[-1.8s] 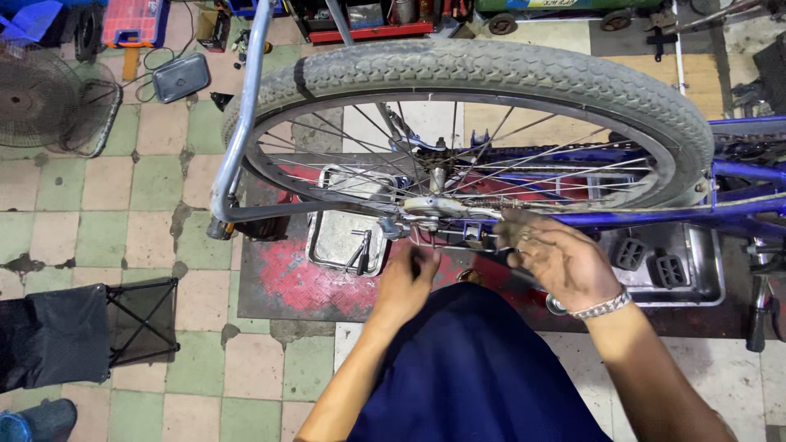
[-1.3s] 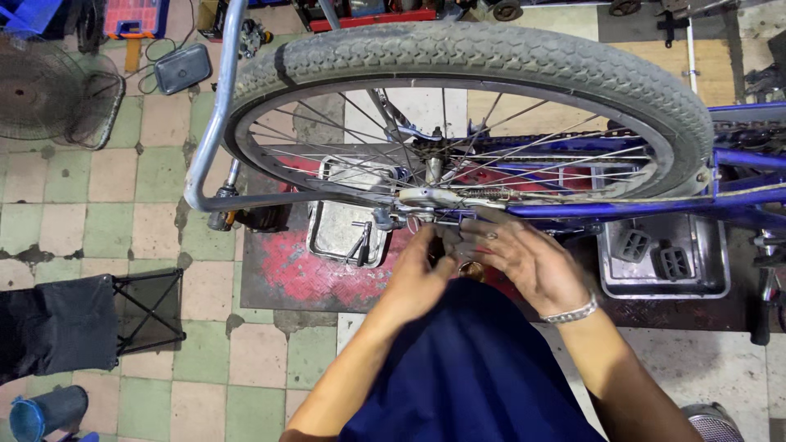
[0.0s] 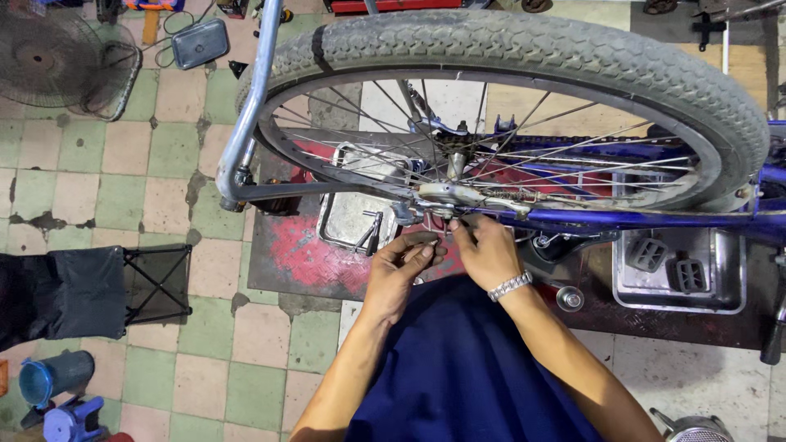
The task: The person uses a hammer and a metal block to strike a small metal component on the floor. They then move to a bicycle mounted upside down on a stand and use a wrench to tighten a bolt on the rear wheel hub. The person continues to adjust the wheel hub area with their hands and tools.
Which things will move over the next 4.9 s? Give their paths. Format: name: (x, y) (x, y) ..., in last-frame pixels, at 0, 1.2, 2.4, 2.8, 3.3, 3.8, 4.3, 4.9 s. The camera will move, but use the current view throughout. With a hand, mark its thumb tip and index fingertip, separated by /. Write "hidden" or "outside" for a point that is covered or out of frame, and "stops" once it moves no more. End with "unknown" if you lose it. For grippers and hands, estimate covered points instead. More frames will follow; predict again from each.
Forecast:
right hand: (455, 223)/(463, 220) (451, 229)/(450, 226) (445, 233)/(445, 231) stops

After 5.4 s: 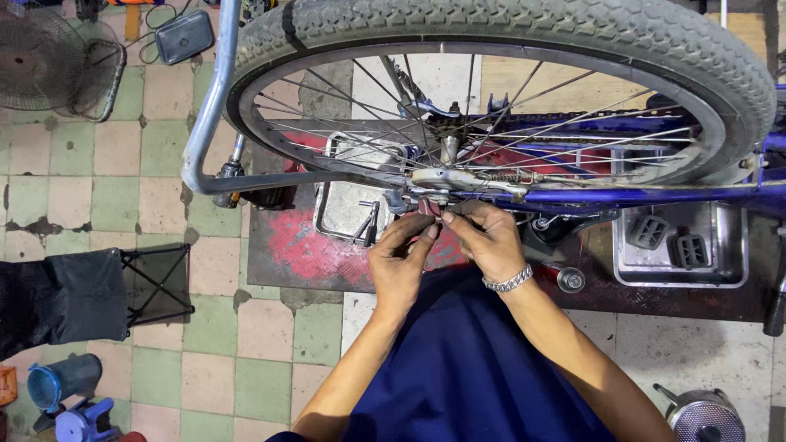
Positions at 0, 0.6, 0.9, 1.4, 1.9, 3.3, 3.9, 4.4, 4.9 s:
small metal bolt with nut: (438, 221) (437, 222) (436, 223) (438, 221) (442, 222) (458, 211) stops
left hand: (435, 232)/(432, 219) (434, 231)/(428, 219) (435, 233)/(428, 220) (440, 230)/(430, 216) (437, 233)/(437, 218) (453, 225)/(451, 212) (453, 222)/(449, 210) (455, 214)/(454, 207) (462, 217)/(457, 207)
right hand: (447, 217)/(448, 219) (445, 217)/(445, 220) (446, 216)/(443, 218) (449, 221)/(446, 200) (462, 223)/(451, 214) (477, 218)/(465, 207) (480, 210)/(469, 201) stops

